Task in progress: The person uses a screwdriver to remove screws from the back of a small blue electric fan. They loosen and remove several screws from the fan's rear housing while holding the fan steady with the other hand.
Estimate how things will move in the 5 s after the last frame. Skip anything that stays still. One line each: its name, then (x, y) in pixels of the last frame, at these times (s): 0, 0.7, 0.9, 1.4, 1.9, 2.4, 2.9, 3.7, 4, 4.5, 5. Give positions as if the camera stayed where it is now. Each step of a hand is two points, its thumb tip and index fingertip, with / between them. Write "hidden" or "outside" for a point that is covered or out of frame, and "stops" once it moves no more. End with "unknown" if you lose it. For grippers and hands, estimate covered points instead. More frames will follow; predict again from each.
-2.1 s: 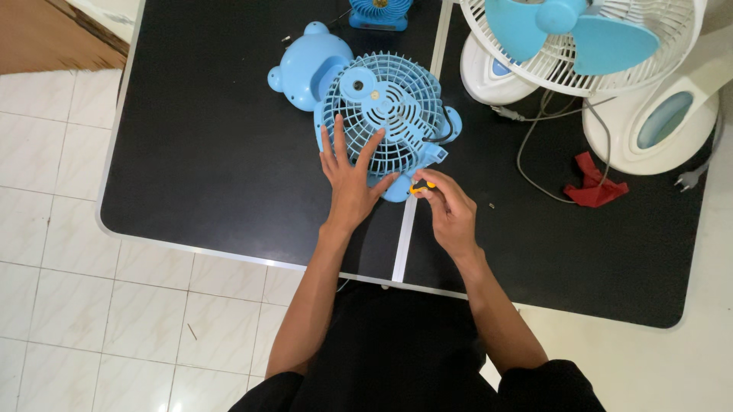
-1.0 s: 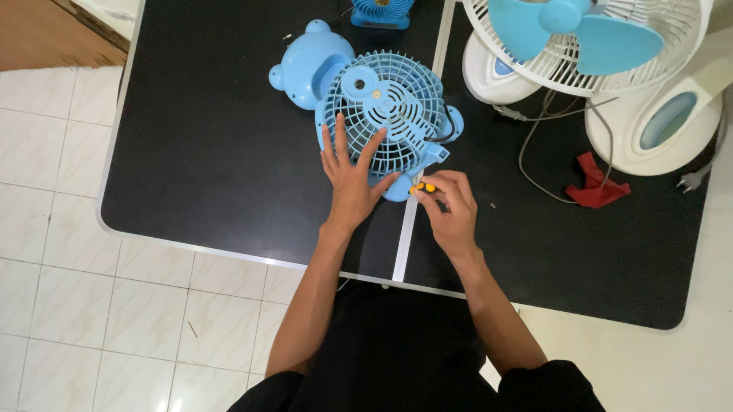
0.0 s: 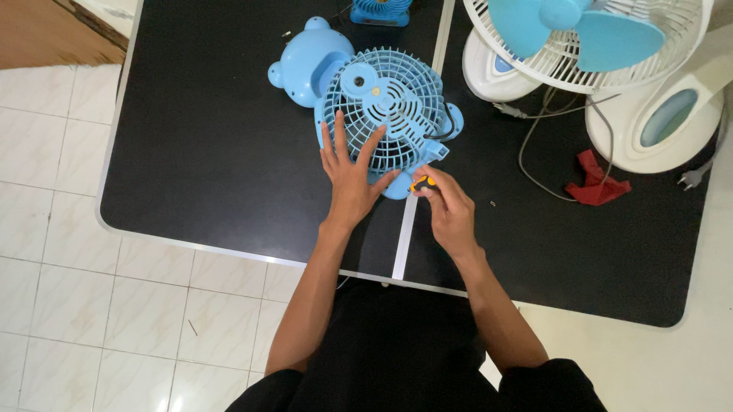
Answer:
right hand: (424, 188)/(422, 166) (420, 189)/(424, 172) (419, 189)/(427, 179) (418, 190)/(414, 175) (413, 191)/(414, 180) (418, 190)/(419, 172) (417, 191)/(415, 172) (421, 188)/(421, 170) (412, 194)/(420, 177) (419, 190)/(413, 173) (410, 196)/(411, 183)

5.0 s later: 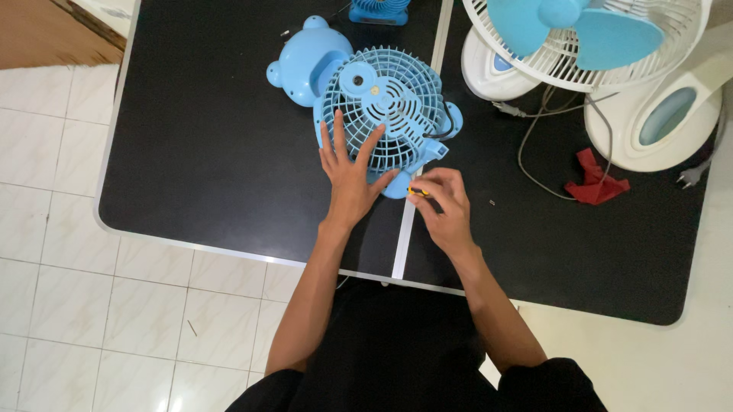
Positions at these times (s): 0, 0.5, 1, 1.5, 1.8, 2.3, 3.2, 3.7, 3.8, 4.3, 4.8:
yellow and black screwdriver: (418, 192) (416, 189) (419, 186) (422, 185) (422, 185) (414, 187) (416, 187) (421, 185) (422, 183) (473, 117) (460, 131)
left hand: (397, 174)/(382, 130) (398, 175)/(383, 130) (399, 175)/(383, 131) (397, 175)/(382, 130) (397, 175)/(382, 131) (403, 191)/(342, 165) (403, 193)/(349, 165) (403, 193)/(349, 165) (404, 193)/(348, 165) (401, 184)/(349, 159) (390, 175)/(340, 145)
right hand: (410, 196)/(411, 182) (415, 189)/(415, 180) (416, 191)/(417, 178) (421, 188)/(424, 176) (421, 189)/(422, 177) (416, 189)/(415, 176) (416, 188)/(415, 177) (419, 187)/(418, 177) (423, 188)/(421, 174) (470, 116)/(476, 100) (460, 134)/(460, 124)

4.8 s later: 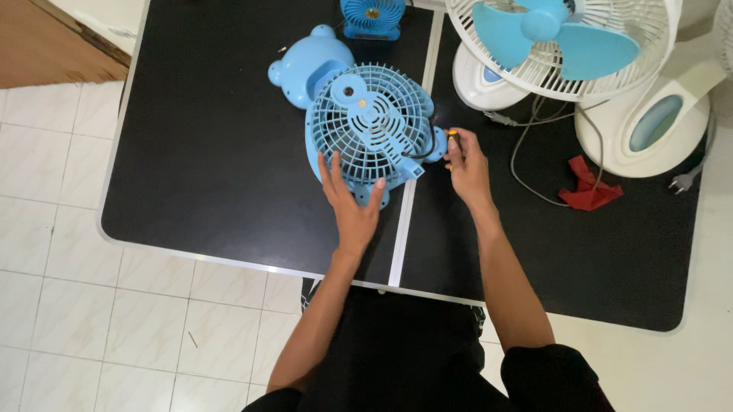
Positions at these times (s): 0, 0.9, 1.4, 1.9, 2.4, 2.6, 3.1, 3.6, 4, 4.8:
light blue bear-shaped fan: (360, 116) (342, 121) stops
yellow and black screwdriver: (452, 140) (424, 193) (416, 178) (404, 186) stops
left hand: (384, 182)/(335, 154) (349, 169)/(299, 139) (380, 191)/(366, 156) stops
right hand: (453, 142)/(453, 132) (422, 179)/(425, 167) (413, 182)/(423, 165) (398, 194)/(407, 177) (397, 196)/(403, 180) (402, 194)/(402, 180) (398, 191)/(401, 178) (400, 187)/(401, 175) (402, 185)/(401, 174) (398, 191)/(399, 181)

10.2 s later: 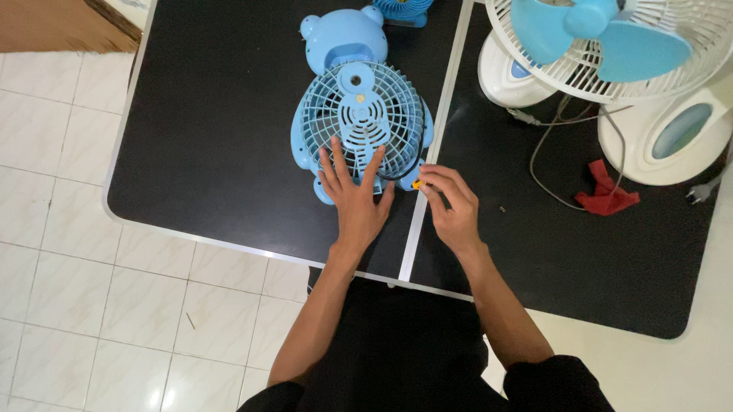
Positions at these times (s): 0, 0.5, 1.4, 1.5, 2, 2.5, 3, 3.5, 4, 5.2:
right hand: (420, 186)/(420, 175) (417, 191)/(422, 180) (428, 184)/(433, 167) (429, 184)/(434, 167) (426, 185)/(429, 169) (421, 186)/(421, 173) (418, 189)/(420, 182) (423, 184)/(420, 174) stops

